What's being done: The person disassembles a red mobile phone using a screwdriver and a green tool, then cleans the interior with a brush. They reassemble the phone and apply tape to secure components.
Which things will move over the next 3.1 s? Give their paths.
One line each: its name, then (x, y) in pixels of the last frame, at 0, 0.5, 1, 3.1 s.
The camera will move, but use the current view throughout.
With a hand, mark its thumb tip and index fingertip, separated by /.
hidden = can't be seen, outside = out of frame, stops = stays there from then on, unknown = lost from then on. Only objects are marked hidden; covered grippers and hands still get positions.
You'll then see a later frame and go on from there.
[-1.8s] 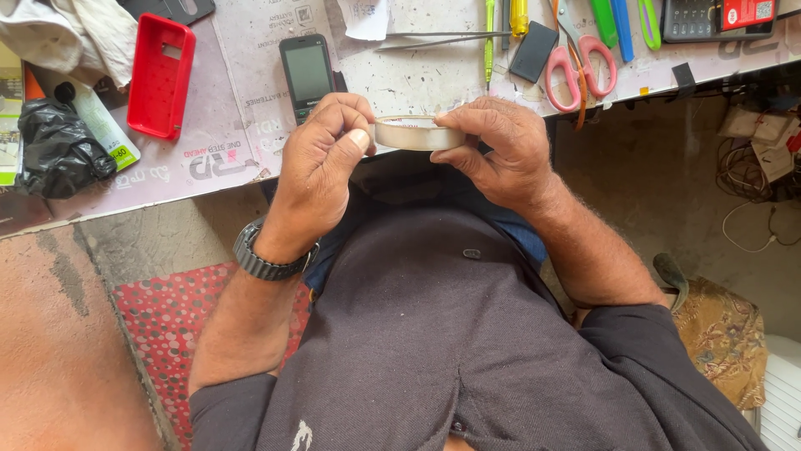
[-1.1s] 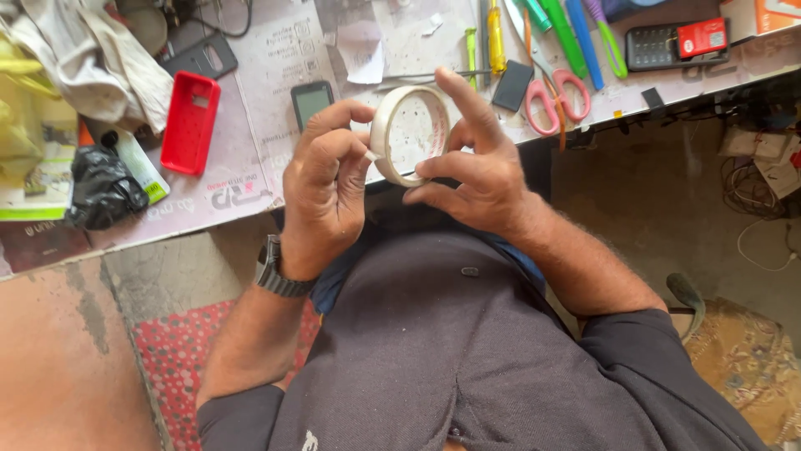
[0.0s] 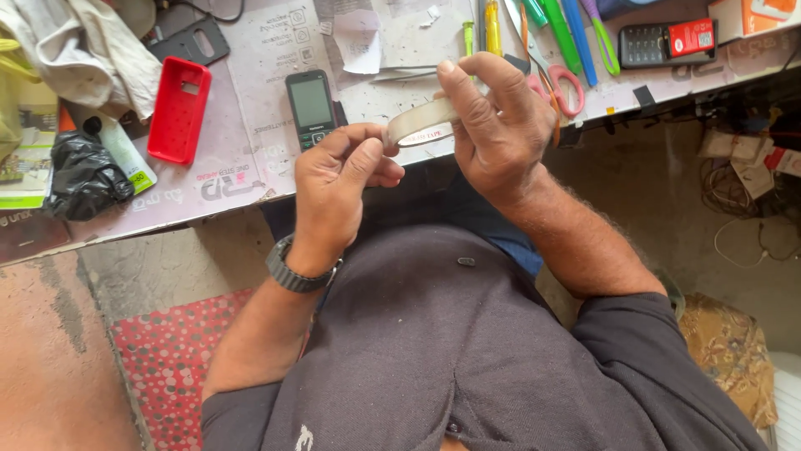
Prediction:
roll of white tape: (428, 120) (421, 124) (403, 103) (404, 6)
pink-handled scissors: (544, 66) (544, 66) (544, 66) (648, 74)
left hand: (370, 139)/(386, 131) (373, 137)/(381, 144) (342, 123)/(348, 122) (339, 42)/(345, 45)
right hand: (452, 87)/(443, 60) (441, 94)/(438, 65) (423, 111)/(427, 75) (627, 53)/outside

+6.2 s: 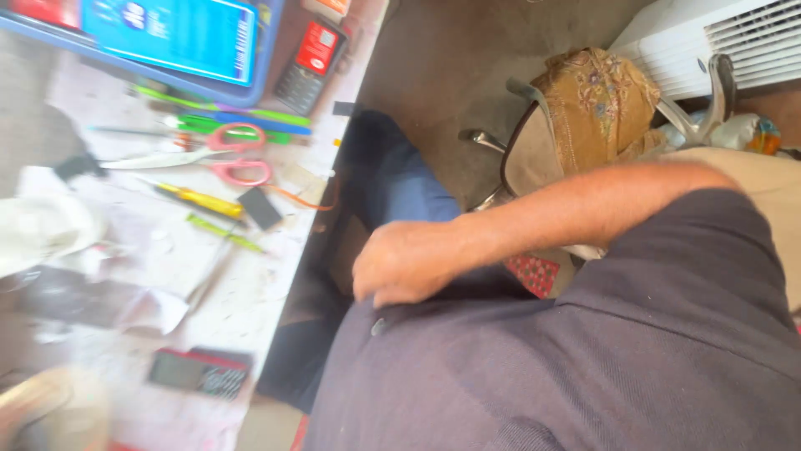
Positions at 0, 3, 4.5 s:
roll of white tape: hidden (408, 177) (193, 365)
left hand: (56, 400)/(29, 354) (397, 196)/(382, 162) (194, 422)/(196, 422)
right hand: (381, 303)/(368, 296) (522, 51)/(525, 36) (207, 198)/(207, 191)

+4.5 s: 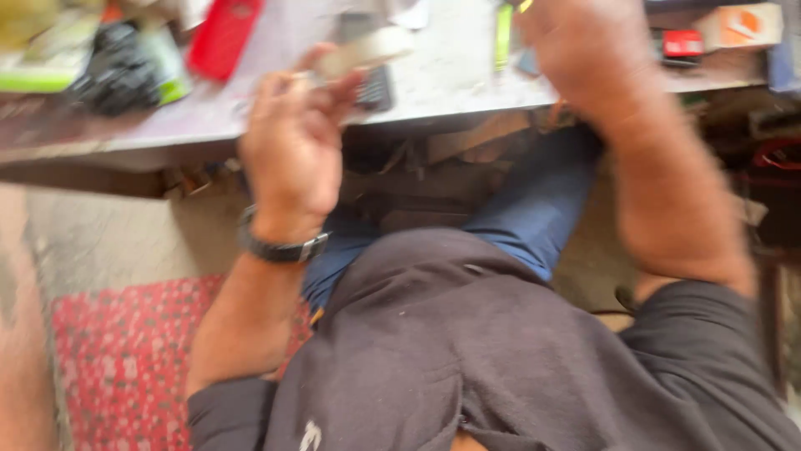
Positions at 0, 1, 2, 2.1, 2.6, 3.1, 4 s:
roll of white tape: (367, 53) (430, 23) (454, 39) (457, 43) (453, 83) (441, 136) (427, 153)
pink-handled scissors: hidden hidden (442, 127) (438, 124) (459, 46) (475, 97) (463, 120)
left hand: (296, 80)/(300, 81) (370, 39)/(372, 42) (403, 60)/(406, 67) (406, 64)/(408, 72) (393, 99)/(400, 106) (264, 140)/(258, 152) (203, 227)/(206, 224)
right hand: (525, 8)/(525, 9) outside (453, 157)/(428, 145) (445, 151)/(425, 141) (472, 87)/(485, 29) (459, 137)/(483, 86) (444, 158)/(466, 99)

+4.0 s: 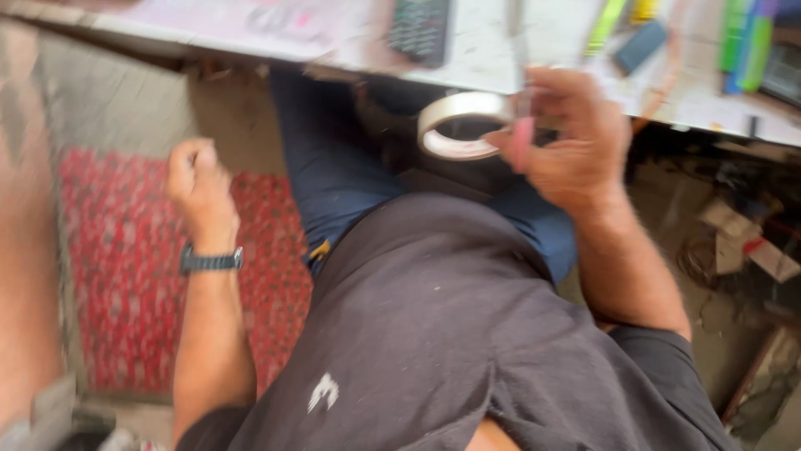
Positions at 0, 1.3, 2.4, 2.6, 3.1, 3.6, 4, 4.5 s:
roll of white tape: (466, 125) hidden outside outside outside outside outside outside
pink-handled scissors: (521, 100) (447, 135) (578, 136) (595, 117) (610, 76) (682, 15) outside (744, 15)
left hand: (204, 133)/(208, 130) (398, 123)/(398, 132) outside outside outside outside outside outside
right hand: (483, 137)/(533, 76) (455, 159)/(478, 104) (554, 193)/(539, 144) (575, 163)/(547, 128) (583, 113)/(557, 96) (644, 28)/(689, 28) (644, 6)/(649, 0) outside

